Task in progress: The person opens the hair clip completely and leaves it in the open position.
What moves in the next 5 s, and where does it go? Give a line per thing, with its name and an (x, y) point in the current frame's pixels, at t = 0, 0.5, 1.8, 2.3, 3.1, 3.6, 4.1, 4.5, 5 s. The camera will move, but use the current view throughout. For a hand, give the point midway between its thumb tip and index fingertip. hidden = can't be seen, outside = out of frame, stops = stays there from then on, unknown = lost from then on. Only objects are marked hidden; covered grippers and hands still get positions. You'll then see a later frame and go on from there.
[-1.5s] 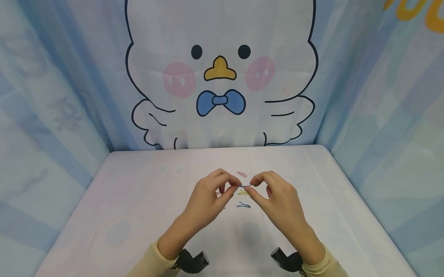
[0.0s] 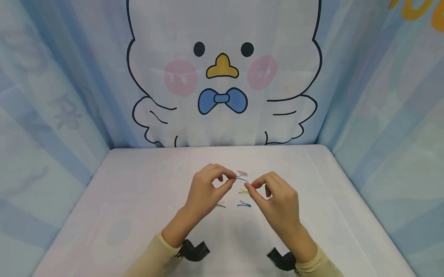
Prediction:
blue hair clip: (241, 178) (229, 179) (223, 185) (222, 184) (221, 184) (222, 184) (222, 184) (222, 184) hidden
pink hair clip: (242, 173) (242, 173) (242, 173) (242, 174) (241, 175) (235, 178) (236, 185) (237, 187) (236, 191)
left hand: (235, 178) (226, 178) (220, 183) (219, 184) (217, 182) (220, 177) (233, 185) (235, 187) (234, 192)
right hand: (252, 185) (255, 186) (249, 178) (248, 174) (247, 177) (242, 178) (243, 187) (248, 190) (248, 192)

